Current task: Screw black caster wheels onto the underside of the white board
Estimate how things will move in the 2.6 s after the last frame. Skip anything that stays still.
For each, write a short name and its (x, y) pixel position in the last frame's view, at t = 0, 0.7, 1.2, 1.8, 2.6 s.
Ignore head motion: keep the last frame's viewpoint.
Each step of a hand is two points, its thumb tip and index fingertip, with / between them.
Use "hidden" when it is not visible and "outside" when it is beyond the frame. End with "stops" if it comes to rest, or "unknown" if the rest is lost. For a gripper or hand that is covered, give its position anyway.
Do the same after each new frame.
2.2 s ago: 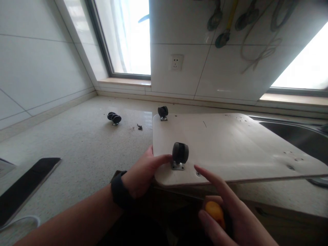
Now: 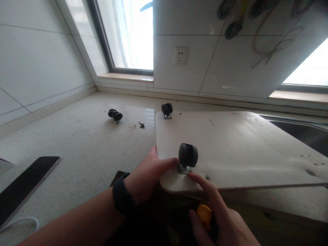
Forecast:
yellow and black screwdriver: (205, 216) (203, 216) (213, 215) (204, 206) (204, 204)
right hand: (195, 210)/(191, 176) (194, 210)/(189, 175) (200, 205)/(199, 169) (193, 199)/(190, 165) (191, 197)/(189, 164)

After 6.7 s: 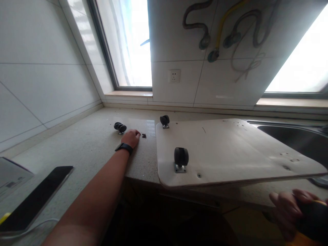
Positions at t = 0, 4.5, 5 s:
left hand: (140, 134)/(140, 135) (173, 197)/(175, 161) (172, 201)/(176, 163)

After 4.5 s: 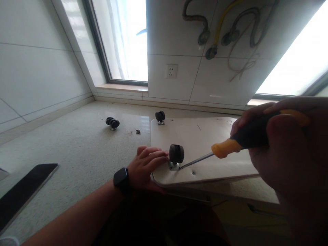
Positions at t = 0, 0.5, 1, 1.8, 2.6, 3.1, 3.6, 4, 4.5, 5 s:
yellow and black screwdriver: hidden (209, 136) (207, 131) (197, 133) (198, 135) (196, 133) (195, 133) (193, 131) (200, 134) (202, 135)
left hand: (167, 195)/(170, 158) (166, 199)/(171, 160) (168, 193)/(172, 165) (168, 192)/(172, 166) (167, 191)/(172, 166) (169, 195)/(170, 163) stops

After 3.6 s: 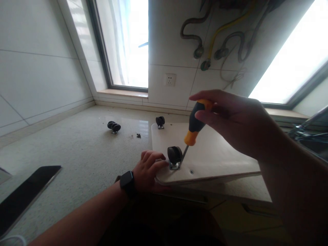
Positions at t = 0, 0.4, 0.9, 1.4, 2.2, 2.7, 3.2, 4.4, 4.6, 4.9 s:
yellow and black screwdriver: (192, 135) (191, 133) (197, 136) (198, 136) (194, 138) (199, 140) (196, 136) (194, 138) (191, 140) (192, 140)
left hand: (171, 191)/(169, 164) (171, 190)/(168, 165) (171, 190)/(168, 165) (171, 189)/(168, 164) (171, 190)/(167, 163) (171, 189)/(167, 163) (170, 188)/(166, 163) (193, 156)/(187, 153) (191, 156)/(187, 156) (191, 156)/(191, 156)
right hand: (195, 115)/(191, 102) (201, 110)/(190, 96) (205, 107)/(194, 102) (207, 114)/(191, 104) (196, 113)/(198, 109) (209, 110)/(204, 113) (188, 109)/(199, 109) (187, 122)/(194, 107) (201, 130)/(187, 109) (183, 132)/(188, 108)

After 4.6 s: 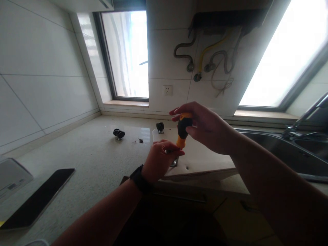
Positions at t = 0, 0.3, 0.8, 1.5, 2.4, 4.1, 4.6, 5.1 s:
yellow and black screwdriver: (182, 138) (182, 138) (180, 138) (183, 137) (182, 137) (183, 150) hidden hidden
left hand: (184, 152)/(181, 152) (184, 152)/(184, 152) (183, 153)/(183, 149) (185, 152)/(183, 152) (185, 153)/(183, 153) (157, 148)/(168, 154) stops
right hand: (186, 129)/(174, 115) (173, 131)/(176, 114) (182, 122)/(173, 110) (184, 125)/(176, 109) (184, 119)/(177, 111) (175, 162)/(174, 154) (178, 160)/(173, 157) (178, 157)/(172, 155)

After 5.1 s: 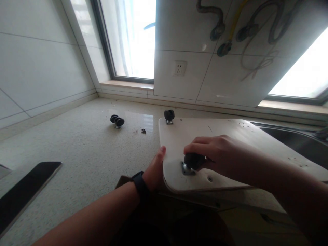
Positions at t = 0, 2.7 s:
left hand: (165, 145)/(180, 156) (172, 146)/(178, 150)
right hand: (197, 163)/(187, 160) (194, 167)/(203, 162)

